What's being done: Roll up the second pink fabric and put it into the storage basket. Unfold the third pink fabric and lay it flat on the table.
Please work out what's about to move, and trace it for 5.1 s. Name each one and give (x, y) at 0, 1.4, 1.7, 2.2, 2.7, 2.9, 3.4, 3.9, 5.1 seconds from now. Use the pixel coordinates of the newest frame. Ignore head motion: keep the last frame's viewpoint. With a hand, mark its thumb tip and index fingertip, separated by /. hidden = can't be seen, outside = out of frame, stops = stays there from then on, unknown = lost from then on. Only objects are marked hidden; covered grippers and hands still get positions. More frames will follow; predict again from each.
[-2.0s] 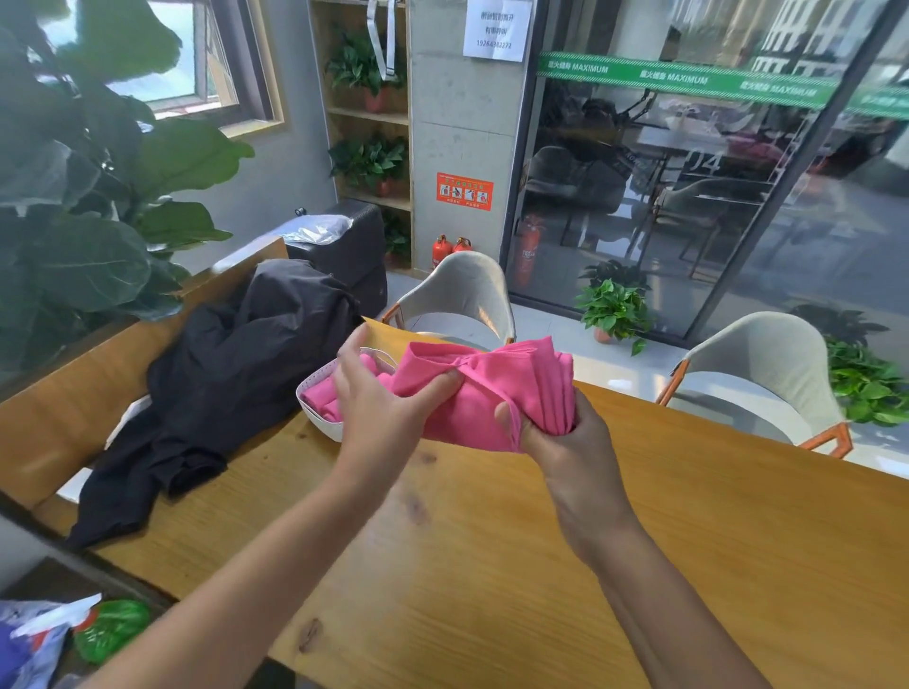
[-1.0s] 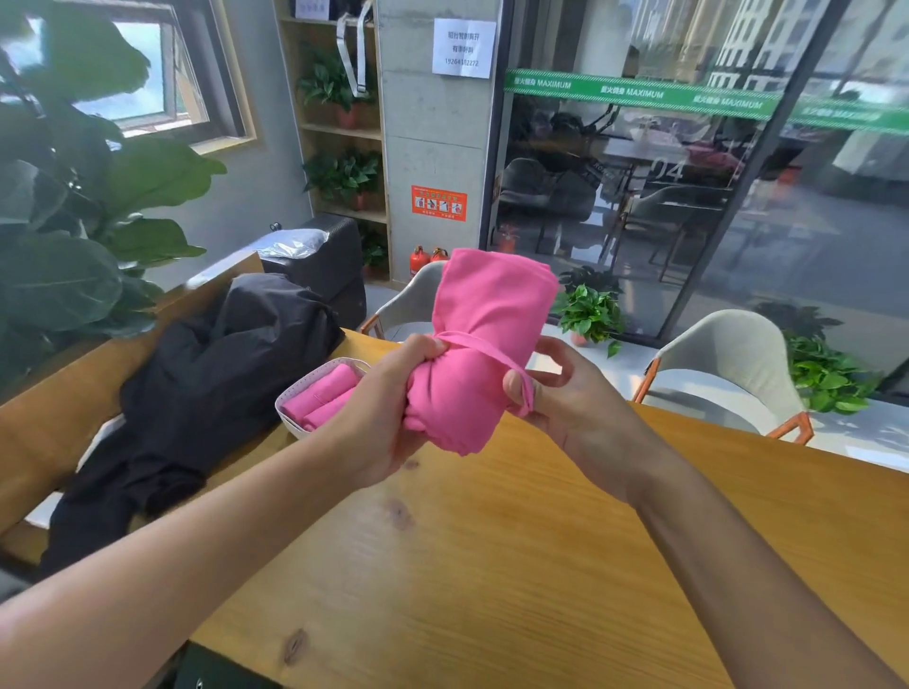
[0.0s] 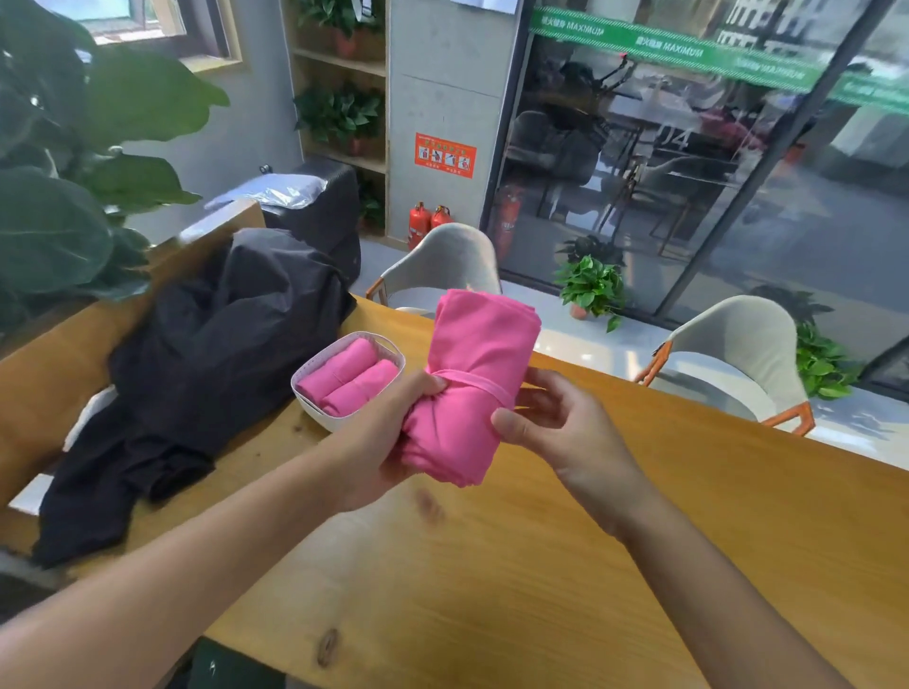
rolled pink fabric with strap: (470, 385) (332, 338) (340, 345) (341, 354) (349, 341) (352, 342) (341, 352) (341, 352) hidden
left hand: (455, 381)/(465, 405) (345, 346)/(323, 322) (346, 361)/(334, 323) (360, 371)/(348, 325) (370, 352)/(352, 317) (370, 359)/(354, 315) (396, 356)/(395, 354) (572, 447)/(571, 450) outside
right hand: (495, 416)/(501, 377) (367, 393)/(373, 399) (377, 402)/(381, 407) (389, 398)/(388, 401) (397, 398)/(395, 401) (411, 398)/(410, 401) (458, 393)/(451, 397) (641, 500)/(638, 493) outside

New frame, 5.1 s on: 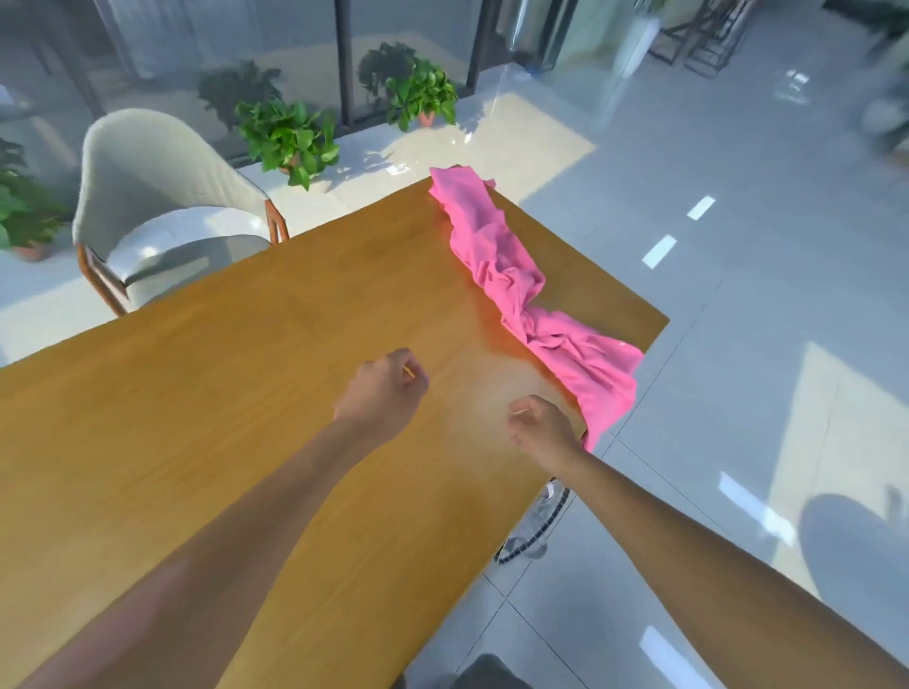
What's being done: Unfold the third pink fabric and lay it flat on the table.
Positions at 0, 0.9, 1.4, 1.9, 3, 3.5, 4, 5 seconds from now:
large pink fabric sheet: (528, 305) (544, 284) (553, 281) (509, 340) (491, 328) (452, 366) (406, 389) (384, 397)
left hand: (418, 370)/(421, 383) (514, 304)/(514, 314) (487, 275)/(482, 280) (415, 349)/(398, 351) (272, 356)/(269, 338) (145, 449)/(154, 439) (123, 481)/(128, 496) (266, 485)/(272, 433)
right hand: (509, 420)/(505, 415) (522, 285)/(529, 292) (489, 268)/(485, 267) (475, 345)/(470, 343) (516, 281)/(541, 282) (522, 287)/(497, 283) (481, 324)/(458, 325) (439, 404)/(453, 370)

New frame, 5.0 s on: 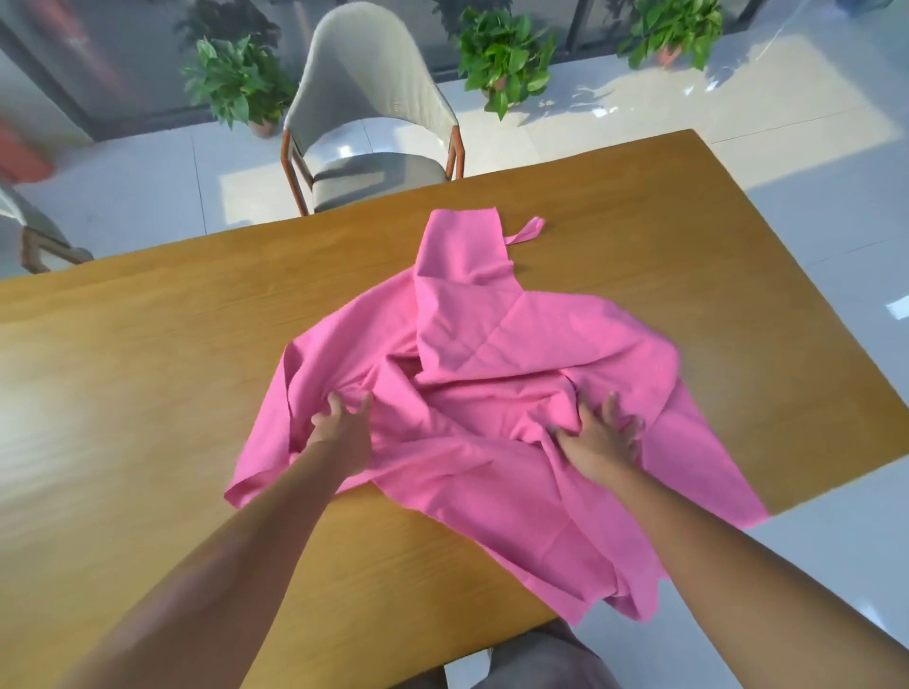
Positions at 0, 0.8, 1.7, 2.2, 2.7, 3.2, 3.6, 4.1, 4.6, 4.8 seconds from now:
large pink fabric sheet: (490, 412) (511, 400) (503, 372) (458, 337) (470, 361) (373, 396) (370, 392) (422, 363) (455, 341) (464, 344)
left hand: (350, 438)/(373, 386) (367, 328)/(381, 335) (335, 208)/(340, 179) (242, 171)/(221, 120) (388, 385)/(375, 330) (248, 466)/(215, 401) (330, 380)/(316, 338) (505, 328)/(492, 290) (546, 348)/(530, 296) (556, 395)/(550, 319)
right hand: (550, 426)/(582, 392) (597, 348)/(599, 322) (679, 286)/(682, 274) (574, 201)/(583, 149) (552, 352)/(575, 316) (383, 401)/(383, 364) (502, 330)/(511, 306) (607, 292)/(621, 264) (616, 214)/(626, 190) (639, 234)/(652, 209)

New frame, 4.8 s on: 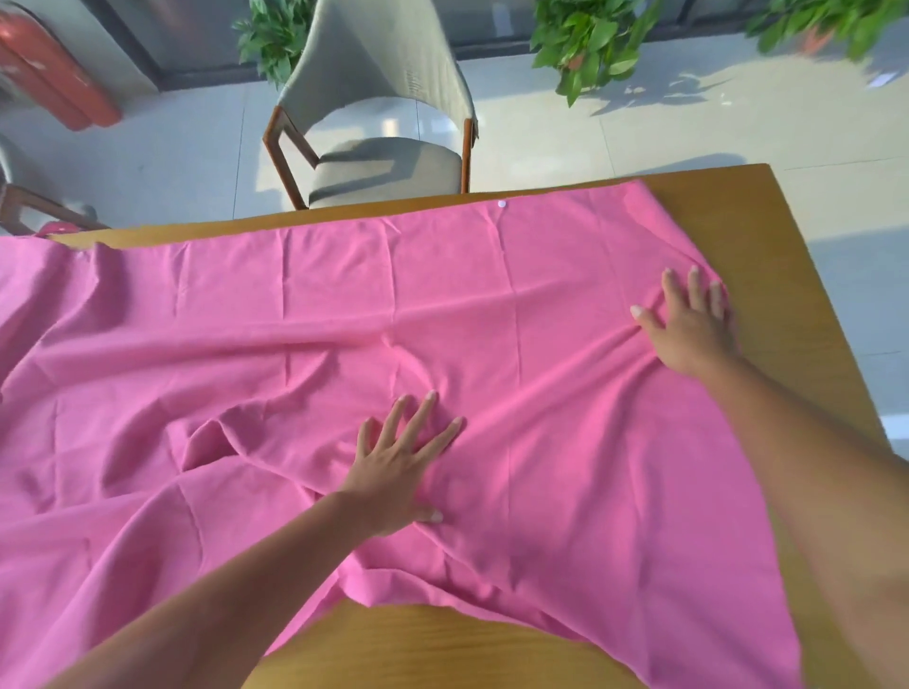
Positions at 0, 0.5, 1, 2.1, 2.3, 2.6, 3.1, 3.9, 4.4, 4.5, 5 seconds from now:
large pink fabric sheet: (348, 419) (353, 436) (343, 448) (281, 561) (286, 578) (329, 587) (381, 564) (420, 608) (336, 624) (311, 626) (144, 643)
left hand: (443, 515)/(459, 415) (456, 556)/(460, 455) (428, 625)/(442, 586) outside outside outside outside outside outside outside outside
right hand: (637, 309)/(670, 275) (713, 444)/(772, 421) (792, 620)/(812, 634) outside outside outside (736, 687)/(751, 637) (746, 638)/(773, 585) outside/(439, 649) outside/(362, 659) outside

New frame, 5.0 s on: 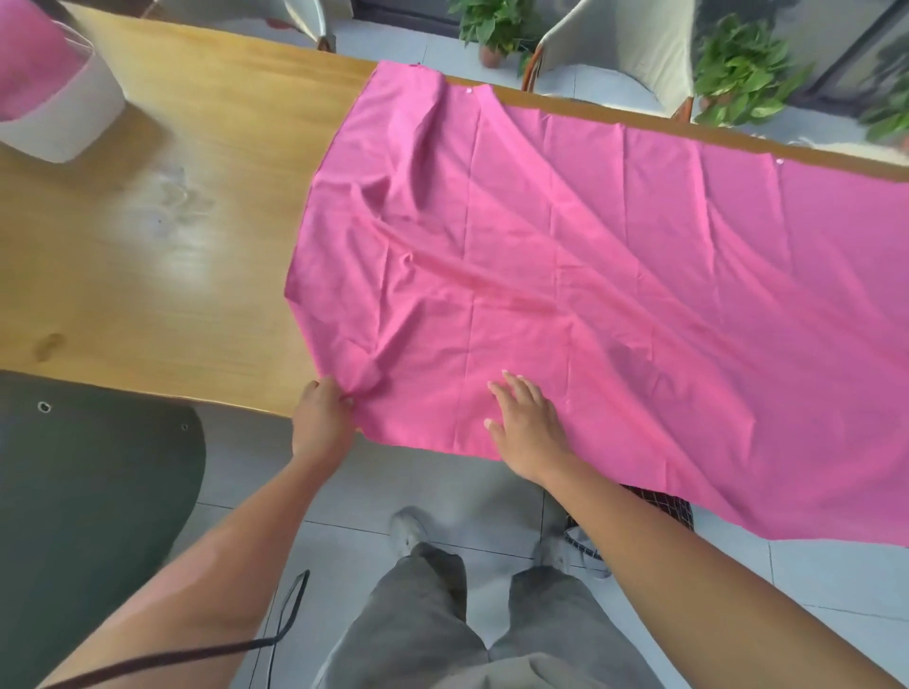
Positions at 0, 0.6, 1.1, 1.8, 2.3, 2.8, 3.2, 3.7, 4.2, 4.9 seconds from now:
large pink fabric sheet: (582, 305) (511, 299) (517, 275) (501, 236) (488, 225) (475, 214) (498, 241) (558, 251) (599, 253) (628, 241)
left hand: (340, 406)/(336, 408) (206, 435)/(209, 437) (278, 329)/(278, 307) (353, 133)/(362, 122) (340, 73)/(326, 75) (309, 58)/(291, 49) (444, 116)/(440, 101) (544, 154)/(526, 126) (702, 178)/(708, 163) (746, 182)/(745, 155)
right hand: (493, 416)/(497, 378) (433, 398)/(438, 358) (428, 314)/(427, 284) (461, 172)/(469, 149) (446, 140)/(464, 116) (440, 122)/(457, 98) (560, 158)/(581, 144) (741, 208)/(769, 196) (826, 218)/(844, 209) (837, 204)/(859, 199)

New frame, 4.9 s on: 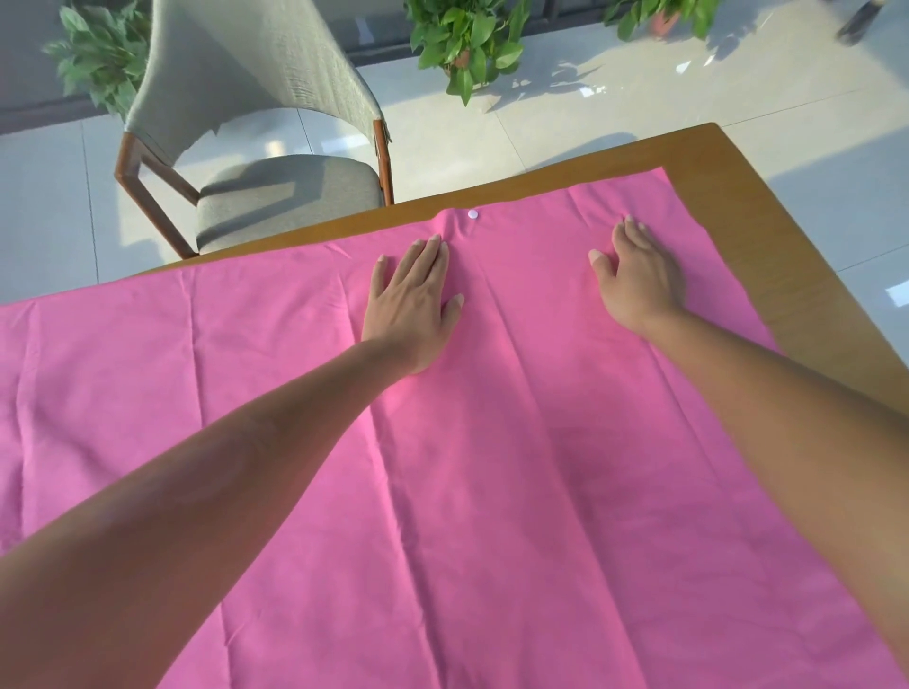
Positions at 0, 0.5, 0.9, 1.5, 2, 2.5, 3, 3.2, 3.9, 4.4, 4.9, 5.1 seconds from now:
large pink fabric sheet: (334, 462) (336, 447) (334, 445) (333, 460) (330, 465) (324, 467) (297, 481) (305, 485) (240, 529) (257, 510) stops
left hand: (456, 289)/(437, 239) (464, 266)/(437, 218) (469, 268)/(448, 218) (424, 314)/(403, 261) (383, 349)/(348, 292) (425, 400)/(387, 335) (497, 622)/(462, 521) outside/(436, 638) outside outside outside outside
right hand: (600, 250)/(625, 223) (596, 229)/(620, 201) (592, 211)/(616, 179) (602, 236)/(636, 209) (654, 370)/(685, 325) (697, 432)/(726, 377) (759, 572)/(801, 514) (730, 644)/(774, 580) outside outside outside outside

